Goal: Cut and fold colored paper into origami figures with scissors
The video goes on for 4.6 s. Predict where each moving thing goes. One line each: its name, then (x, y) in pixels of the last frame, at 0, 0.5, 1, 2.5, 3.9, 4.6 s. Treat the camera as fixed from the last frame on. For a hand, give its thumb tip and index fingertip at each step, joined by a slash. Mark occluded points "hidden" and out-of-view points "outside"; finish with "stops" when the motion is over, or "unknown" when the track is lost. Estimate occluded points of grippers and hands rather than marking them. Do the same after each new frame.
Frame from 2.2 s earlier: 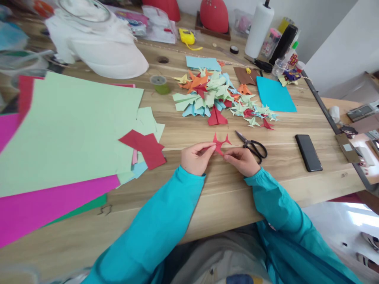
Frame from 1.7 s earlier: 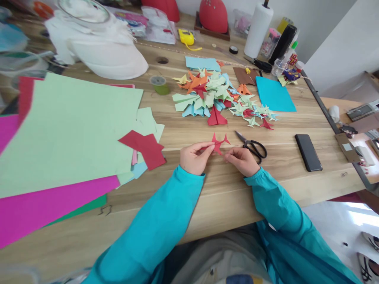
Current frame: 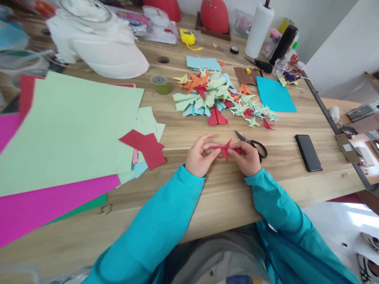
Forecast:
red origami star: (226, 149) (228, 147) (228, 147) (228, 147) (222, 157) (221, 158)
left hand: (222, 149)/(219, 140) (228, 158)/(230, 159) (231, 158)/(227, 160) (230, 159)/(215, 160) (225, 153)/(222, 144) (212, 142)/(216, 146)
right hand: (227, 150)/(228, 151) (231, 147)/(231, 147) (231, 147)/(231, 147) (231, 147)/(231, 148) (223, 158)/(221, 162) (223, 160)/(225, 159)

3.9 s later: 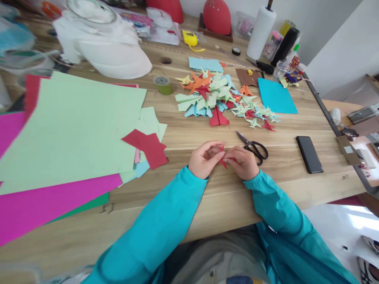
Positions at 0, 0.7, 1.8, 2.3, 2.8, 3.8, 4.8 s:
red origami star: (223, 158) (222, 159) (229, 148) (230, 148) (230, 148) (227, 147) (225, 150)
left hand: (226, 153)/(223, 145) (214, 142)/(218, 147) (222, 149)/(217, 148) (215, 145)/(214, 145) (216, 145)/(215, 145) (220, 148)/(218, 148) (219, 148)/(216, 146)
right hand: (224, 158)/(223, 162) (225, 161)/(226, 160) (231, 149)/(233, 149) (232, 148)/(234, 148) (231, 149)/(233, 148) (229, 153)/(235, 136) (228, 154)/(230, 147)

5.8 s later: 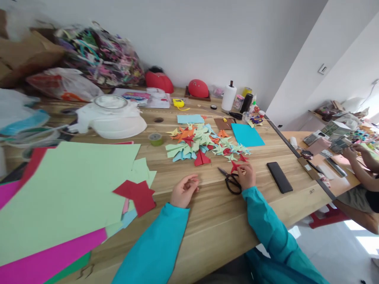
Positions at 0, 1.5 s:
red origami star: (236, 166) (240, 159)
left hand: (200, 182)/(197, 177) (192, 181)/(193, 182)
right hand: (238, 167)/(237, 169) (230, 174)/(235, 186)

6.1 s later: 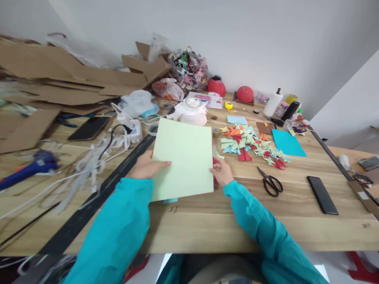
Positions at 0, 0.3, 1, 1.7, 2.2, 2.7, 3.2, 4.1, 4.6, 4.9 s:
light green paper sheet: (184, 158) (187, 161) (183, 157) (185, 157) (186, 159) (232, 181) (213, 186) (244, 196) stops
right hand: (208, 168)/(211, 158) (210, 174)/(208, 170) (245, 176)/(242, 175) stops

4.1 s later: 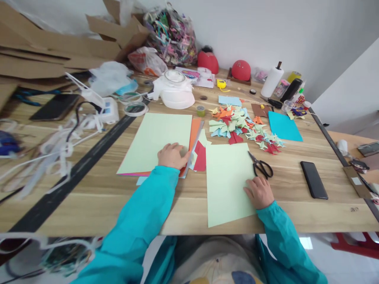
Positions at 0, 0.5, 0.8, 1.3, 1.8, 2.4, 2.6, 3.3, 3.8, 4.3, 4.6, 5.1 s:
light green paper sheet: (231, 181) (230, 179) (230, 179) (230, 179) (230, 179) (232, 181) (233, 184) (224, 177) (219, 175) (229, 180) (232, 178) (232, 173)
stack of colored paper sheets: (161, 144) (161, 145) (160, 145) (153, 141) stops
black scissors: (259, 165) (259, 165) (259, 165) (259, 166) (264, 166) (266, 168) (266, 167) (275, 170) stops
red paper scrap: (200, 158) (200, 158) (200, 158) (202, 152) (191, 151) (188, 154) stops
left hand: (189, 152)/(183, 148) (192, 155)/(185, 150) (193, 156)/(187, 150) (198, 162)/(201, 155) (188, 160)/(189, 152) (210, 203)/(215, 188) (207, 241)/(222, 200) (194, 196)/(202, 189) (197, 202)/(202, 196) (202, 204)/(208, 201) (206, 203)/(213, 200) (211, 189)/(213, 187)
right hand: (245, 187)/(246, 184) (244, 185)/(243, 180) (244, 185)/(243, 180) (259, 177)/(257, 170) (263, 179)/(262, 172) (251, 191)/(247, 184) (260, 182)/(257, 174) (269, 183)/(268, 175) (253, 195)/(264, 175) (252, 200)/(253, 187) (254, 197)/(256, 182) (254, 189)/(252, 188)

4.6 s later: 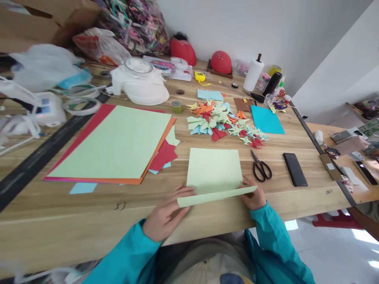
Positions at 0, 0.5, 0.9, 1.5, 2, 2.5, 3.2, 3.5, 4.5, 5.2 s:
light green paper sheet: (216, 177) (216, 172) (219, 165) (216, 167) (216, 168) (218, 171) (219, 172) (220, 173) (216, 172) (215, 172)
left hand: (186, 208)/(195, 204) (192, 192)/(195, 189) (190, 167)/(189, 178) (191, 169)/(188, 162) (214, 183)/(216, 166) (215, 191)/(216, 169) (215, 192)/(216, 170) unknown
right hand: (240, 193)/(241, 178) (239, 186)/(238, 185) (238, 168)/(238, 169) (235, 169)/(243, 160) (234, 170)/(241, 159) (235, 172)/(240, 163) (236, 174)/(238, 166) (235, 172)/(238, 166) (239, 168)/(240, 165) (238, 169)/(237, 166)

